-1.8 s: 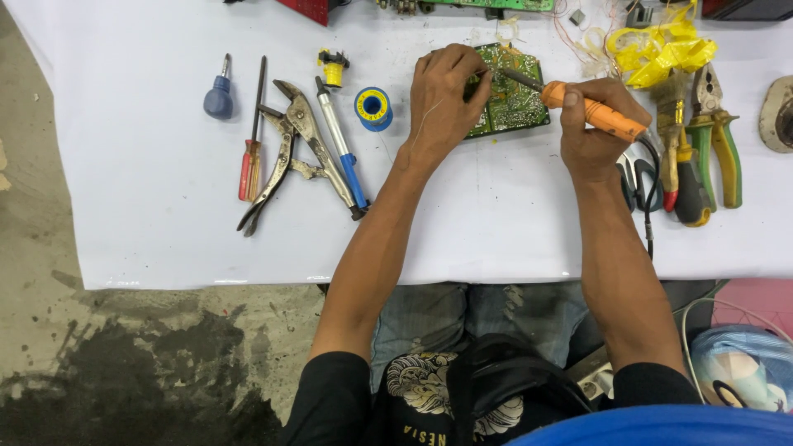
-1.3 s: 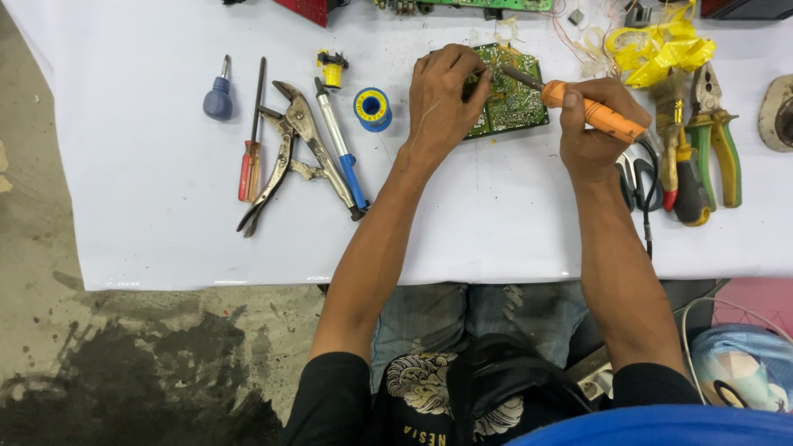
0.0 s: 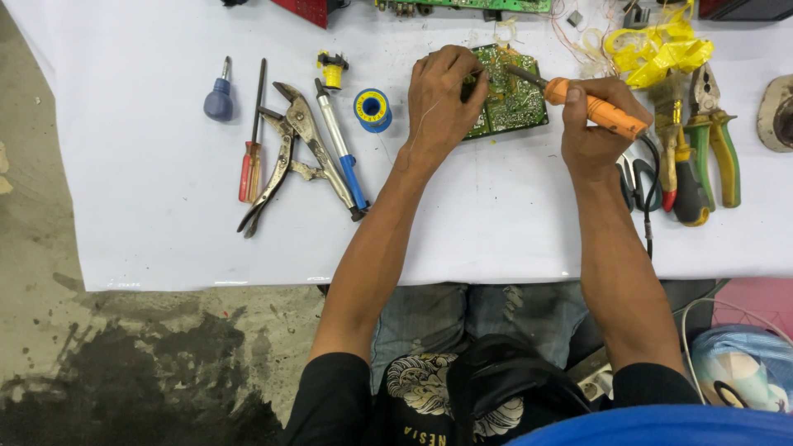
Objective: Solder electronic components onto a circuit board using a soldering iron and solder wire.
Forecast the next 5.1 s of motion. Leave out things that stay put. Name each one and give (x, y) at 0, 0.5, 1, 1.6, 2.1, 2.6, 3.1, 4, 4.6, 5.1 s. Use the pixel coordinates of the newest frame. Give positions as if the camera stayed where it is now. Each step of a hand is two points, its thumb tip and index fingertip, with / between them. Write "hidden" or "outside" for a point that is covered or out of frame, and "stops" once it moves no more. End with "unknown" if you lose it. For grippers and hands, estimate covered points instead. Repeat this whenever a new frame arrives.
orange soldering iron: (581, 102) (575, 105) (577, 107) (565, 111) (579, 106) (573, 105) stops
thin strand of solder wire: (426, 114) (425, 113) (418, 108) (418, 108) (426, 102) stops
right hand: (581, 86)/(575, 88) (572, 90)/(568, 91) (574, 90)/(570, 92) (560, 97)/(558, 98) (578, 89)/(573, 92) stops

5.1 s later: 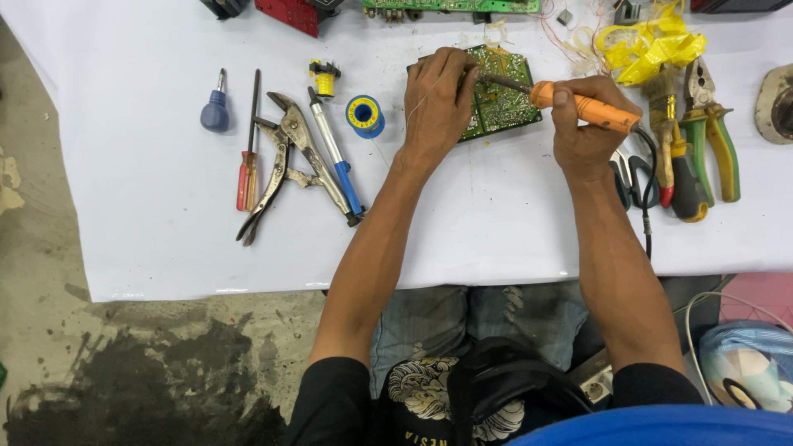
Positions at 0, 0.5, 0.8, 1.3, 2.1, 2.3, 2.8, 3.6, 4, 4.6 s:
orange soldering iron: (566, 103) (561, 102) (564, 100) (567, 105) (571, 100) (564, 102) (566, 107) (567, 106) (578, 83) (569, 78)
right hand: (565, 87)/(561, 88) (557, 90)/(553, 89) (560, 86)/(558, 85) (563, 91)/(559, 91) (567, 85)/(563, 87) (562, 87)/(556, 87) (564, 94)/(560, 94) (565, 90)/(560, 92) (575, 73)/(575, 67) (567, 73)/(567, 59)

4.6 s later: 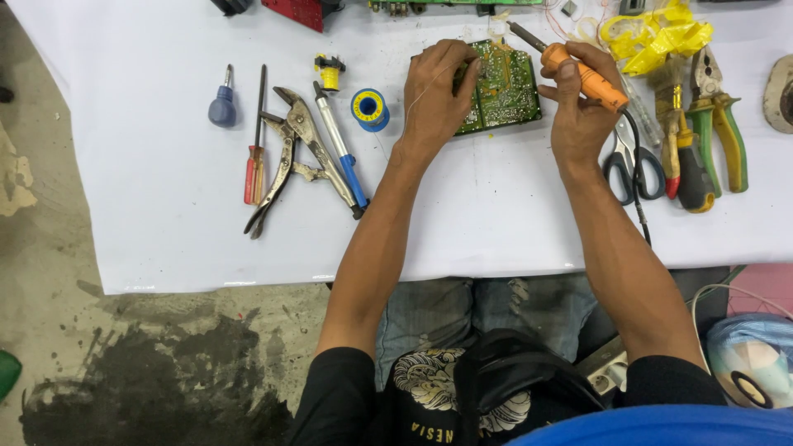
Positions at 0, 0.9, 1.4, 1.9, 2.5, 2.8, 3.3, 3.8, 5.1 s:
orange soldering iron: (572, 68) (570, 93) (575, 93) (570, 97) (573, 96) (571, 95) (569, 97) (568, 93) (565, 91)
right hand: (570, 63)/(570, 49) (574, 77)/(566, 80) (579, 75)/(571, 82) (572, 81)/(563, 83) (577, 80)/(567, 82) (573, 79)/(565, 81) (571, 82)/(564, 83) (569, 77)/(564, 79) (563, 77)/(560, 76)

